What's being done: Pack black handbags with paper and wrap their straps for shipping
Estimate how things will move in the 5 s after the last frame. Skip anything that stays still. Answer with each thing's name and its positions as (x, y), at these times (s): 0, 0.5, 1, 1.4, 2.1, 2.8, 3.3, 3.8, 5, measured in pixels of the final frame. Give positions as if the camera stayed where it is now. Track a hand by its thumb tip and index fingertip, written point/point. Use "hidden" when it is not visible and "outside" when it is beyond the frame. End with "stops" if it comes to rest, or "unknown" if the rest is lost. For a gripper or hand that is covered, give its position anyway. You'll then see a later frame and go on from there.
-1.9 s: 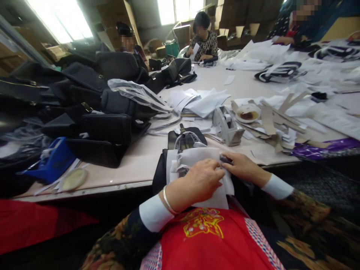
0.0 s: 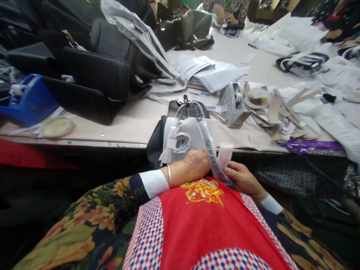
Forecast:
black handbag covered with white paper: (184, 139) (183, 137) (185, 141) (187, 146) (187, 144) (188, 142) (188, 141) (186, 145) (185, 146)
black strap in clear plastic sleeve: (214, 159) (210, 155) (221, 155) (222, 149) (214, 144) (213, 144) (213, 144) (214, 148) (212, 148)
folded white foam wrap: (224, 157) (223, 162) (217, 160) (218, 159) (211, 155) (211, 156) (211, 155) (210, 157) (208, 157)
left hand: (208, 161)/(208, 163) (207, 170)/(209, 171) (209, 186)/(212, 185) (160, 126)/(162, 129) (169, 129)/(163, 134) (164, 130)/(163, 138) (165, 132)/(162, 137) (164, 165)/(161, 168) (155, 167)/(158, 163)
right hand: (224, 170)/(217, 166) (220, 175)/(213, 173) (223, 157)/(220, 158) (218, 141)/(218, 138) (210, 134)/(215, 141) (212, 135)/(219, 140) (210, 135)/(218, 143) (209, 143)/(216, 146) (210, 144)/(214, 148)

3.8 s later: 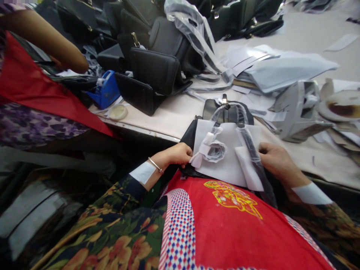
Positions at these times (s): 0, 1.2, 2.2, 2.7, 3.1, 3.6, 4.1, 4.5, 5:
black handbag covered with white paper: (225, 150) (223, 150) (230, 149) (217, 128) (226, 124) (254, 114) (271, 144) stops
black strap in clear plastic sleeve: (255, 159) (252, 158) (254, 153) (247, 122) (267, 127) (310, 138) (322, 111) (324, 100) (316, 95)
folded white foam wrap: (249, 168) (246, 167) (258, 165) (243, 120) (245, 121) (249, 122) stops
left hand: (193, 162)/(190, 164) (184, 162)/(188, 159) (211, 117)/(205, 120) unknown
right hand: (250, 152)/(257, 158) (250, 153)/(255, 158) (247, 143)/(249, 149) (235, 113)/(242, 121) unknown

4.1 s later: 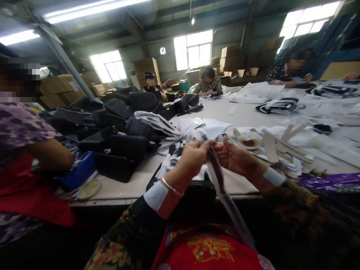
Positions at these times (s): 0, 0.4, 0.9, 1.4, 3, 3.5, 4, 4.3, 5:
black handbag covered with white paper: (184, 187) (184, 187) (184, 187) (184, 187) (184, 187) (181, 182) (182, 181) (181, 183) (181, 188)
black strap in clear plastic sleeve: (214, 159) (213, 153) (207, 153) (198, 135) (120, 127) (141, 113) (156, 104) (162, 100) (176, 136)
left hand: (215, 142)/(217, 146) (191, 126)/(200, 130) (189, 125)/(196, 130) (209, 154)/(213, 165) (89, 134)/(95, 118) unknown
right hand: (217, 140)/(209, 153) (217, 166)/(220, 175) (210, 164)/(214, 173) (197, 143)/(198, 150) (188, 143)/(189, 140) (183, 154)/(186, 153) (189, 155)/(189, 157) (181, 160)/(183, 163) (186, 163)/(188, 169)

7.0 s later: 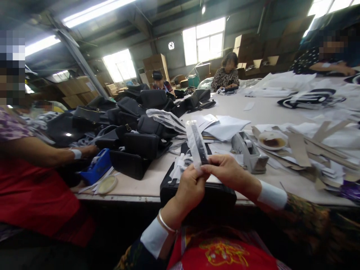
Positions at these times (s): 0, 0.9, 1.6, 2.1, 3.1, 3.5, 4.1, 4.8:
black handbag covered with white paper: (200, 189) (200, 189) (200, 189) (200, 189) (199, 182) (199, 178) (200, 186) (201, 190)
black strap in clear plastic sleeve: (197, 146) (195, 155) (198, 161) (195, 159) (200, 156) (197, 156) (202, 163) (206, 173)
folded white foam wrap: (215, 171) (215, 171) (215, 171) (215, 171) (215, 171) (215, 171) (215, 171) (229, 196)
left hand: (208, 173)/(211, 168) (205, 178)/(205, 180) (204, 181)/(209, 178) (201, 169)/(202, 174) (205, 166)/(203, 173) (203, 154)/(197, 165) (208, 172)/(209, 176) (211, 177)/(215, 184)
right hand: (201, 167)/(204, 172) (198, 170)/(209, 176) (202, 167)/(209, 172) (200, 169)/(207, 176) (199, 150)/(209, 156) (205, 167)/(205, 170) (204, 162)/(211, 166) (222, 184)/(221, 183)

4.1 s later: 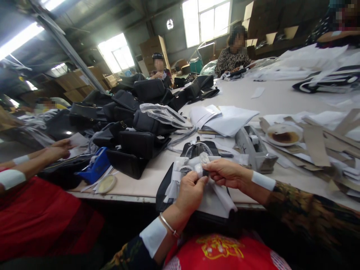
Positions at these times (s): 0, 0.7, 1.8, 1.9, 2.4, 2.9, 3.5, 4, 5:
black handbag covered with white paper: (197, 191) (199, 195) (190, 199) (188, 199) (188, 197) (187, 194) (193, 188) (193, 188) (189, 196)
black strap in clear plastic sleeve: (200, 167) (204, 176) (202, 184) (201, 186) (205, 186) (203, 182) (207, 181) (207, 180) (204, 183)
folded white foam wrap: (224, 198) (230, 216) (202, 225) (199, 223) (202, 213) (219, 202) (231, 203) (230, 203) (208, 210)
tan paper strip: hidden hidden hidden hidden hidden hidden (327, 174) (328, 168) (235, 187)
left hand: (206, 177)/(208, 181) (210, 183)/(214, 189) (206, 194)/(214, 208) (209, 199)/(215, 211) (216, 206)/(218, 213) (217, 202)/(217, 204) (220, 201)/(217, 205) (221, 201)/(217, 204) (216, 205)/(215, 208)
right hand: (201, 166)/(209, 170) (222, 192)/(221, 189) (219, 218)/(222, 223) (216, 216)/(220, 221) (217, 218)/(219, 223) (203, 191)/(211, 166) (306, 175)/(286, 168) (335, 166)/(333, 168) (236, 184)/(240, 186)

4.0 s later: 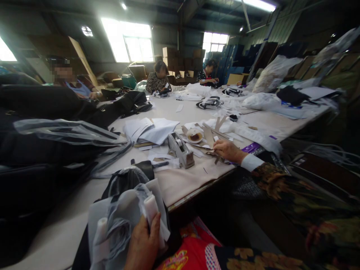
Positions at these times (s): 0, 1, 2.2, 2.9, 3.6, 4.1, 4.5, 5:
black handbag covered with white paper: (127, 218) (122, 232) (121, 233) (122, 231) (127, 223) (118, 230) stops
black strap in clear plastic sleeve: (143, 200) (140, 205) (137, 201) (137, 201) (137, 203) (139, 202) (139, 206) (138, 206)
folded white foam wrap: (153, 214) (151, 223) (147, 223) (147, 222) (145, 224) (152, 215) (154, 216) (152, 219)
tan paper strip: (213, 153) (171, 192) (192, 204) (171, 194) (174, 216) (159, 213) (164, 222) (149, 229)
left hand: (158, 214)/(157, 220) (154, 222)/(155, 226) (152, 221)/(154, 226) (152, 222)/(155, 225) (151, 225)/(154, 227) (157, 223)/(156, 220) (157, 226)/(154, 220) (156, 228)/(154, 221)
right hand: (215, 150)/(215, 152) (173, 188)/(176, 188) (175, 182)/(178, 180) (172, 201)/(168, 192) (160, 207)/(167, 213) (155, 208)/(163, 209) (153, 212)/(152, 214) (144, 223)/(146, 228)

